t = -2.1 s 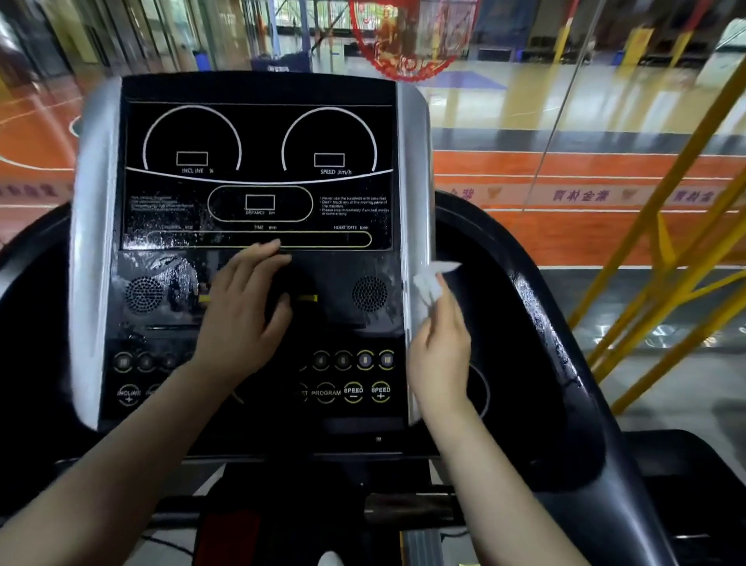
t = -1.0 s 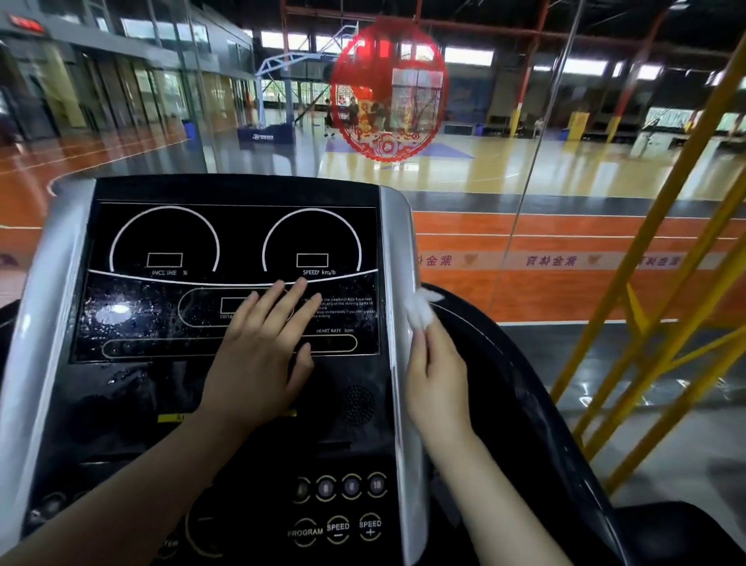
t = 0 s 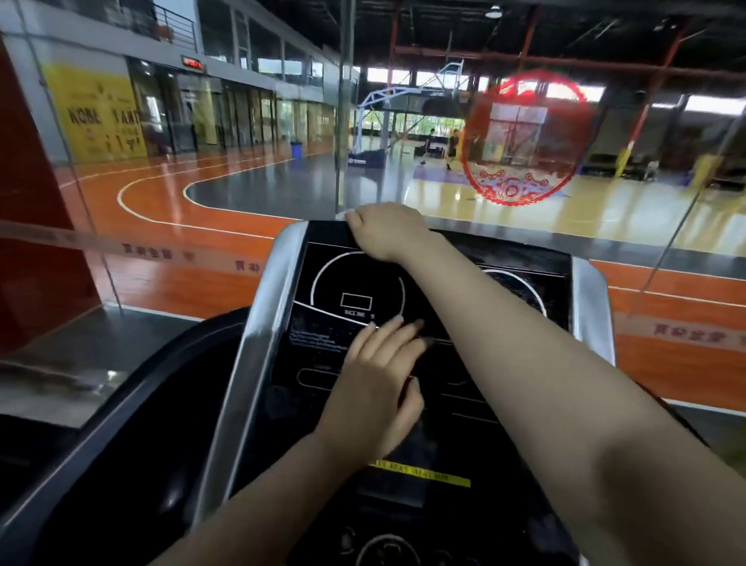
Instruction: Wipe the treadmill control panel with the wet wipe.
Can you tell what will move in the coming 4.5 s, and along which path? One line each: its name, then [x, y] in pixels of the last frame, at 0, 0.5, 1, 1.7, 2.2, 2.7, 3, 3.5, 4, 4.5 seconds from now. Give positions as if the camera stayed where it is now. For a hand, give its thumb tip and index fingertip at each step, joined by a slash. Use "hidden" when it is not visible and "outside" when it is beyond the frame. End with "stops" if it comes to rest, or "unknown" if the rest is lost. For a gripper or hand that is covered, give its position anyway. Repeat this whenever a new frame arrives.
white wet wipe: [343, 216] [285, 219] hidden hidden hidden outside outside [611, 431] hidden hidden
left hand: [412, 382]/[429, 341] [264, 320]/[269, 281] [214, 299]/[213, 277] [177, 349]/[196, 335] [198, 402]/[215, 382] [314, 538]/[342, 484] outside outside/[590, 517] [590, 542]/[605, 466] outside/[603, 479]
right hand: [352, 211]/[359, 224] [287, 211]/[296, 222] [241, 237]/[273, 249] [206, 425]/[222, 417] unknown

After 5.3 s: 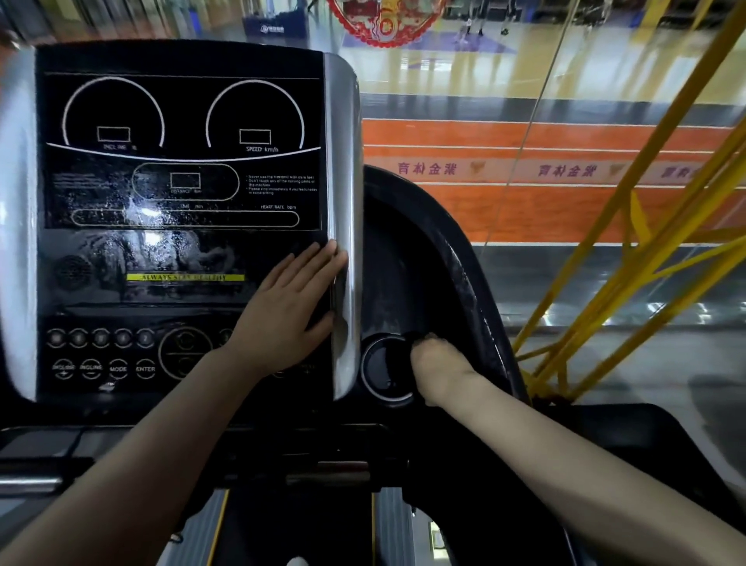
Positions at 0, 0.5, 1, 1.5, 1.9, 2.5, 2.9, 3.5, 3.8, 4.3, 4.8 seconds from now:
white wet wipe: hidden [420, 397] [360, 422] [345, 420] [395, 359] hidden hidden [379, 320] [374, 333] [421, 390] [453, 222]
left hand: [331, 310]/[338, 250] [332, 310]/[339, 252] [330, 309]/[338, 253] [328, 310]/[338, 253] [329, 310]/[336, 253] [330, 308]/[335, 252] [330, 308]/[335, 253] [331, 308]/[335, 253] [329, 310]/[336, 253] [333, 303]/[340, 254] [345, 282]/[341, 229]
right hand: [433, 366]/[423, 342] [420, 407]/[423, 392] [367, 449]/[351, 444] [359, 422]/[351, 424] [406, 364]/[398, 357] [391, 368]/[387, 348] [393, 364]/[385, 361] [381, 329]/[385, 325] [380, 333]/[375, 332] [424, 399]/[423, 393] [457, 227]/[453, 227]

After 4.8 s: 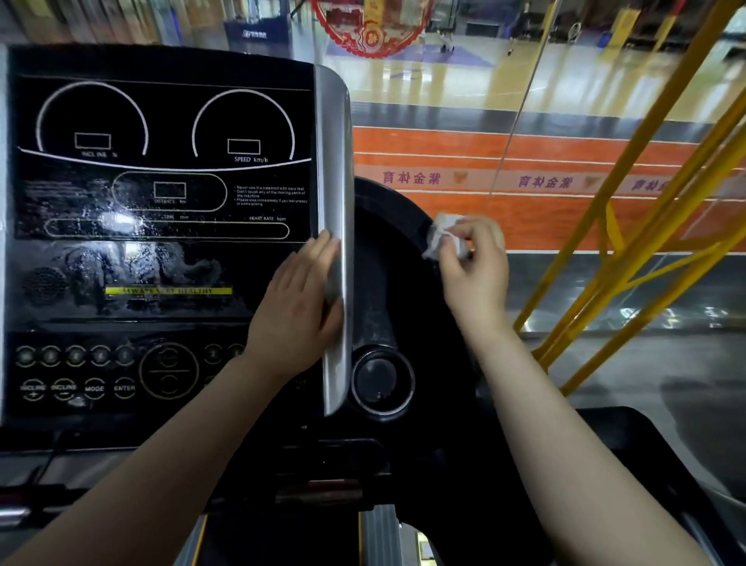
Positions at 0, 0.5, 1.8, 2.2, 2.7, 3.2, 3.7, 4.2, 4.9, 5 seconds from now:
white wet wipe: [444, 237] [382, 190] [464, 280] [414, 426] [433, 424] [341, 421] [246, 446] [177, 450] [49, 430] [37, 423]
left hand: [336, 297]/[332, 243] [338, 300]/[342, 252] [340, 351]/[365, 314] [327, 402]/[356, 370] [288, 405]/[324, 377] [188, 394]/[231, 359] [59, 468]/[103, 414] outside/[5, 495] outside outside
right hand: [448, 241]/[445, 241] [382, 208]/[372, 183] [451, 331]/[438, 287] [389, 458]/[399, 460] [395, 449]/[411, 447] [331, 443]/[328, 423] [255, 458]/[245, 469] [161, 447]/[186, 452] outside/[55, 429] outside/[34, 431]

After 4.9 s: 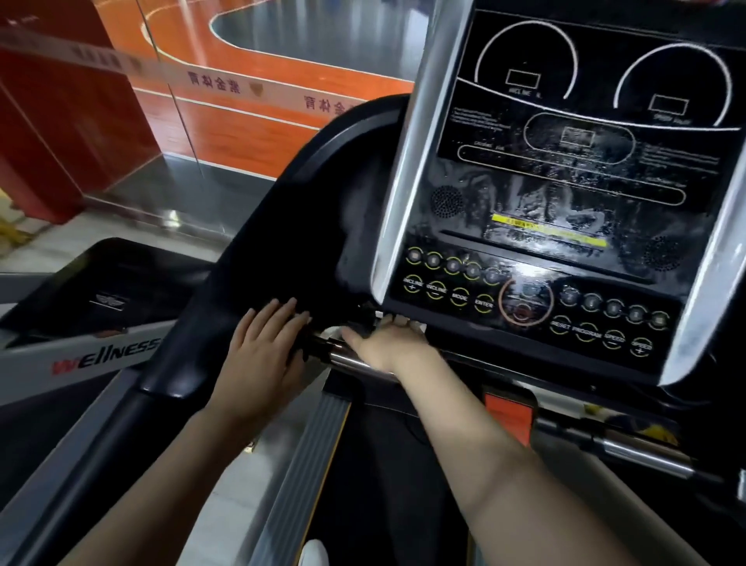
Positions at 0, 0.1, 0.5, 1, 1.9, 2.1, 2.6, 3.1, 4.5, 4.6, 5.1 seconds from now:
white wet wipe: [396, 319] [382, 310] [325, 292] [354, 302] [382, 328] [372, 326] [351, 299] [330, 291] [274, 276] [264, 280] [285, 239]
black safety clip with cord: [366, 310] [366, 310] [366, 310] [366, 310] [370, 311] [359, 312] [336, 353] [344, 342] hidden hidden hidden
left hand: [300, 350]/[301, 320] [279, 334]/[279, 300] [266, 337]/[270, 304] [275, 322]/[283, 307] [354, 313]/[364, 300] [345, 321]/[351, 306] [317, 357]/[327, 338] [314, 341]/[326, 325] [228, 269]/[238, 234] [229, 269]/[238, 236] [232, 236]/[236, 214]
right hand: [340, 329]/[383, 319] [337, 323]/[366, 315] [314, 305]/[315, 297] [342, 323]/[340, 304] [382, 323]/[382, 318] [376, 319]/[367, 335] [341, 309]/[340, 300] [326, 292]/[320, 291] [280, 267]/[275, 266] [271, 268]/[262, 261] [293, 231]/[288, 225]

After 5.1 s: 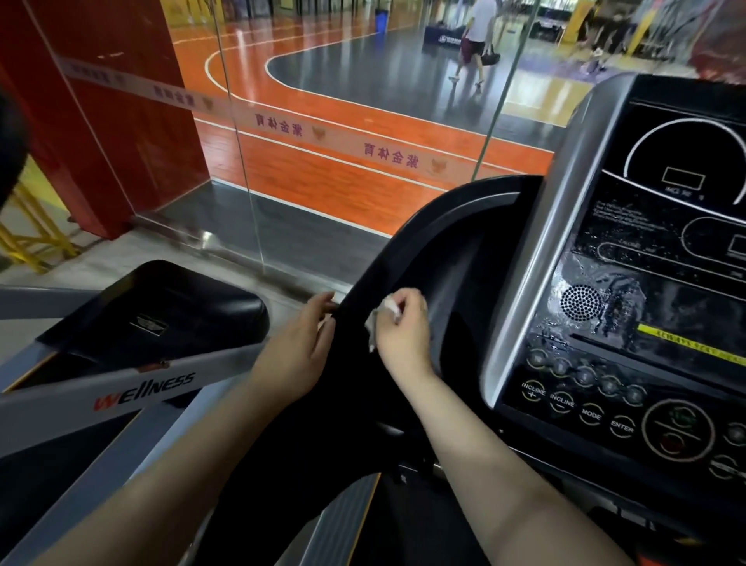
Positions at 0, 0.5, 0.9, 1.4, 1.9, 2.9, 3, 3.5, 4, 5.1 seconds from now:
white wet wipe: [381, 319] [428, 258] [408, 308] [435, 334] [505, 265] [432, 330] [442, 347] [456, 384] [448, 390] outside
left hand: [334, 318]/[336, 291] [371, 289]/[381, 254] [371, 289]/[381, 254] [371, 290]/[379, 254] [369, 292]/[380, 255] [366, 290]/[379, 256] [366, 290]/[379, 255] [377, 302]/[377, 259] [385, 360]/[393, 333] outside
right hand: [389, 309]/[388, 305] [438, 255]/[428, 253] [414, 303]/[412, 291] [391, 335]/[414, 307] [471, 309]/[485, 289] [410, 363]/[418, 328] [411, 368]/[429, 341] [444, 400]/[443, 392] [485, 439]/[453, 401] outside

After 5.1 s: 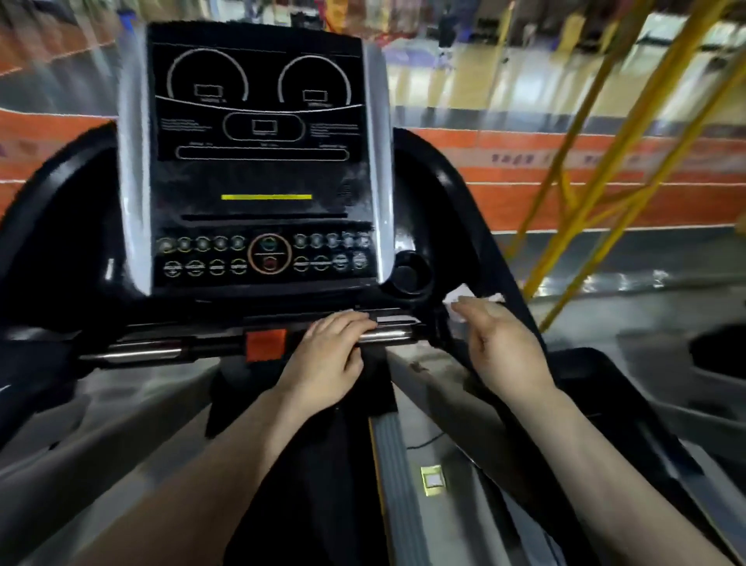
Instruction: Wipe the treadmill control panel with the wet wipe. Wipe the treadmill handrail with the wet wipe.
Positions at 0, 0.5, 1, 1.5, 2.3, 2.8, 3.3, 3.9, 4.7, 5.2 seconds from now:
white wet wipe: [464, 300] [485, 355] [554, 401] [574, 431] outside outside outside outside outside outside
left hand: [355, 350]/[372, 320] [415, 341]/[434, 318] [443, 325]/[468, 307] [514, 368]/[550, 359] outside outside outside outside outside outside
right hand: [478, 328]/[457, 306] [487, 384]/[476, 352] [535, 415]/[535, 366] [557, 425]/[574, 396] outside outside outside outside outside outside

